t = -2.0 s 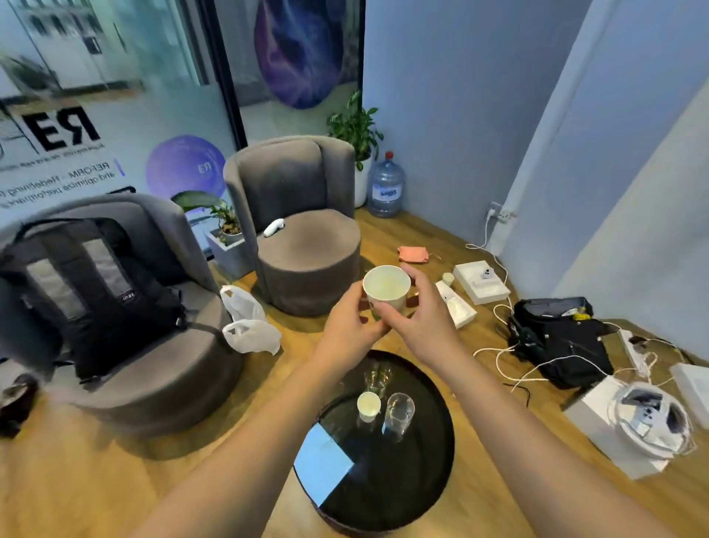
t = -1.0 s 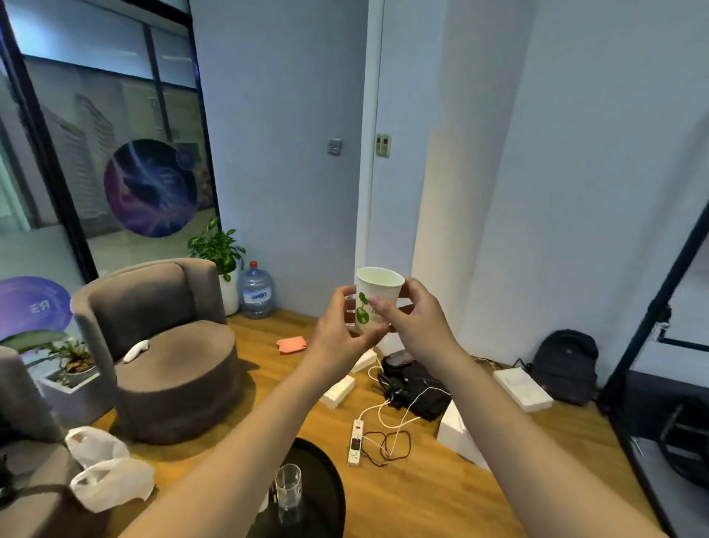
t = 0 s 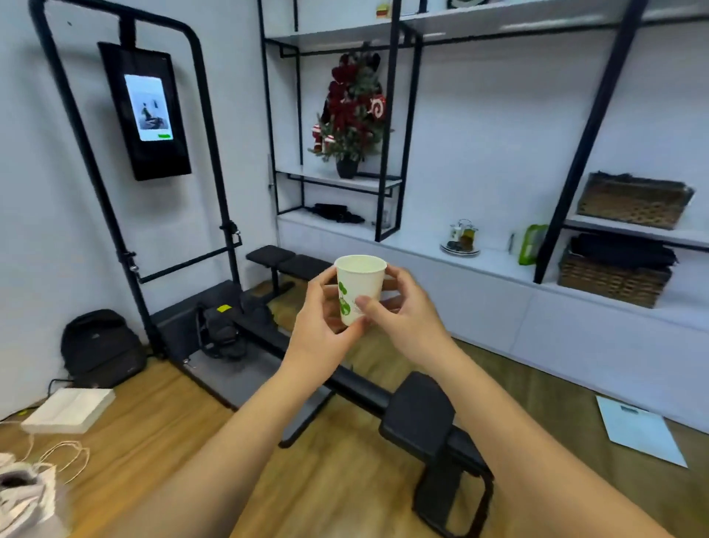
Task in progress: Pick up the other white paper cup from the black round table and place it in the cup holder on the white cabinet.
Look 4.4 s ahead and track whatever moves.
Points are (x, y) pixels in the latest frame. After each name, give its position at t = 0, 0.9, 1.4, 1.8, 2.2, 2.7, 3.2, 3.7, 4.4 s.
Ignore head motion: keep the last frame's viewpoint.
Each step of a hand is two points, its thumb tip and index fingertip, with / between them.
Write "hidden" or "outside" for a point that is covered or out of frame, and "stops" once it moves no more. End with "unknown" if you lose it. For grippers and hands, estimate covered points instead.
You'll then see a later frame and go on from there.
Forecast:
white paper cup with green leaf print: (360, 287) (568, 235) (609, 219) (591, 202) (557, 191) (524, 177) (483, 179) (456, 201) (452, 219)
left hand: (371, 314)/(345, 269) (538, 248)/(540, 229) (590, 226)/(572, 224) (580, 208)/(566, 199) (541, 200)/(540, 189) (510, 193)/(511, 181) (477, 191)/(473, 184) (455, 211)/(454, 207) (453, 224)/(452, 225)
right hand: (357, 295)/(373, 264) (556, 249)/(562, 236) (601, 240)/(605, 227) (582, 223)/(586, 213) (550, 211)/(554, 200) (517, 191)/(522, 180) (478, 189)/(479, 181) (455, 210)/(455, 208) (454, 226)/(454, 224)

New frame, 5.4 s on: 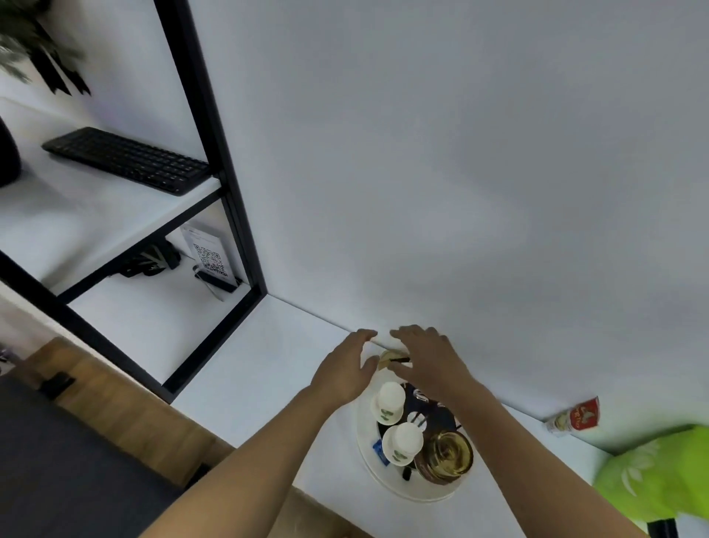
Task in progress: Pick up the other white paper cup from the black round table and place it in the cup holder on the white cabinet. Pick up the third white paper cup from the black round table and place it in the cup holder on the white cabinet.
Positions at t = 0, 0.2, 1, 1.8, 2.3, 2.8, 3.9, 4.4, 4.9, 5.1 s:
left hand: (377, 355)/(374, 332) (378, 302)/(364, 252) outside unknown
right hand: (387, 361)/(391, 327) (394, 304)/(403, 255) outside unknown

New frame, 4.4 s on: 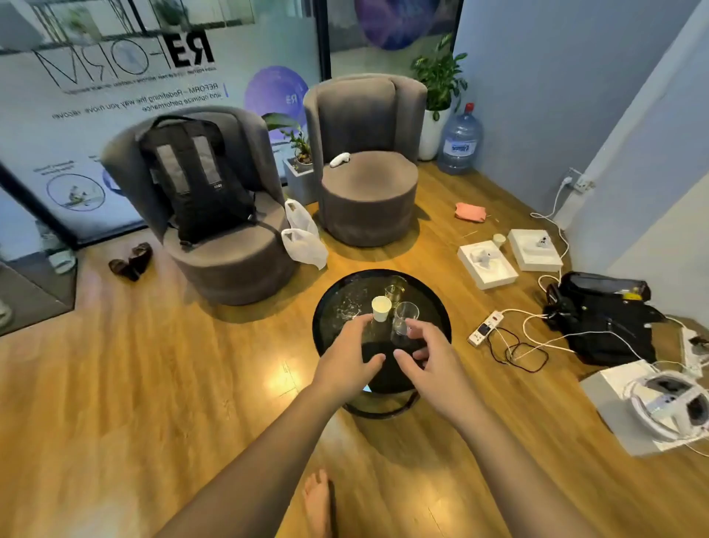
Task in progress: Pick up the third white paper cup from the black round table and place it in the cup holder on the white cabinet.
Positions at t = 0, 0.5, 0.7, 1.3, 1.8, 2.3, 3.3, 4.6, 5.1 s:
white paper cup with green leaf print: (381, 308) (381, 308) (381, 308) (381, 307) (389, 258) (509, 104) outside hidden hidden
left hand: (386, 355)/(373, 315) (377, 302)/(371, 282) (374, 305)/(372, 286) (379, 310)/(378, 295) (388, 264)/(384, 248) (512, 130)/(510, 77) outside unknown
right hand: (395, 351)/(404, 319) (382, 295)/(391, 281) (379, 301)/(388, 288) (382, 308)/(389, 299) (386, 260)/(394, 251) (506, 105)/(546, 76) unknown

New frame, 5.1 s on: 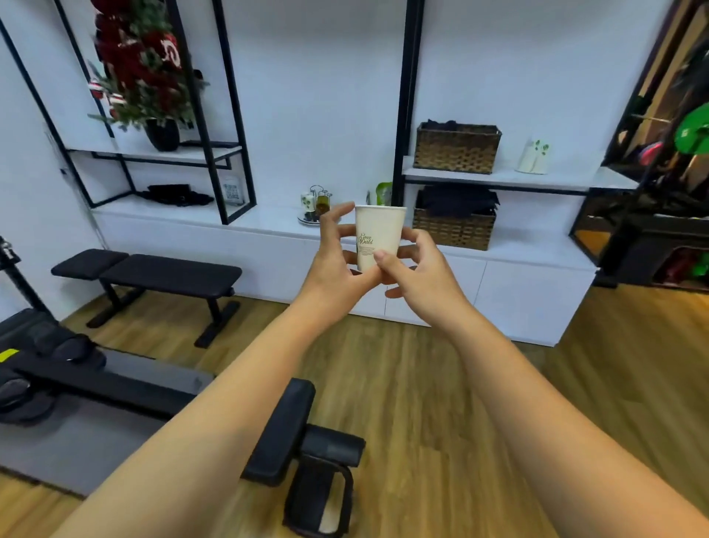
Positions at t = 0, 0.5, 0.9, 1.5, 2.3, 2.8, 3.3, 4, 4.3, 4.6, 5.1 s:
white paper cup with green leaf print: (379, 237) (413, 180) (405, 162) (356, 144) (318, 141) (310, 153) (309, 178) (310, 188) stops
left hand: (389, 261)/(355, 206) (423, 210)/(403, 165) (405, 188)/(400, 157) (357, 161)/(351, 142) (320, 150)/(315, 144) (311, 160)/(308, 156) (309, 183)/(309, 180) (310, 189)/(312, 190) (308, 188)/(311, 190) (304, 178)/(307, 178) (287, 114)/(284, 110)
right hand: (379, 250)/(395, 230) (409, 190)/(418, 184) (402, 169)/(402, 169) (359, 152)/(359, 143) (322, 147)/(321, 143) (313, 156)/(313, 154) (312, 180)/(312, 179) (314, 187)/(314, 189) (313, 187)/(313, 188) (310, 175)/(310, 175) (292, 120)/(293, 111)

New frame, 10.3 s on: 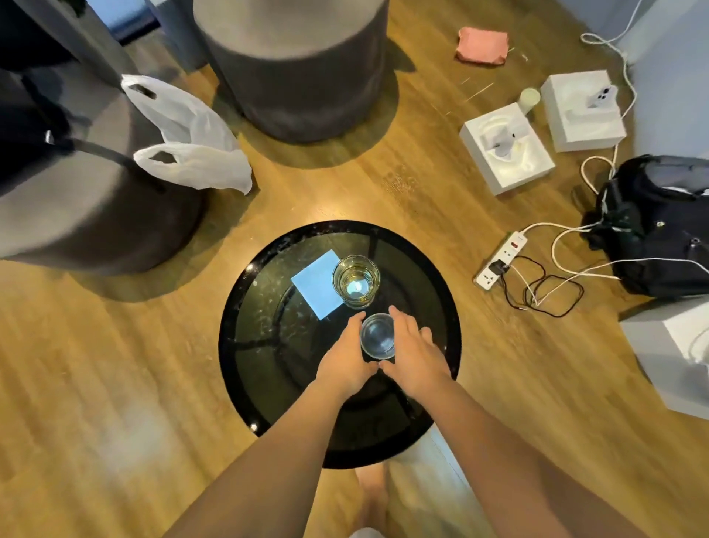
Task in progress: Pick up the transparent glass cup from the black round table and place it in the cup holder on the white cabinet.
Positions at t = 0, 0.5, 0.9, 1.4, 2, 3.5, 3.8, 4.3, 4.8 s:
transparent glass cup with cartoon print: (379, 336) (416, 327) hidden hidden hidden hidden hidden hidden hidden
left hand: (383, 365)/(366, 314) (421, 363)/(415, 308) unknown
right hand: (381, 363)/(395, 305) (408, 368)/(425, 310) unknown

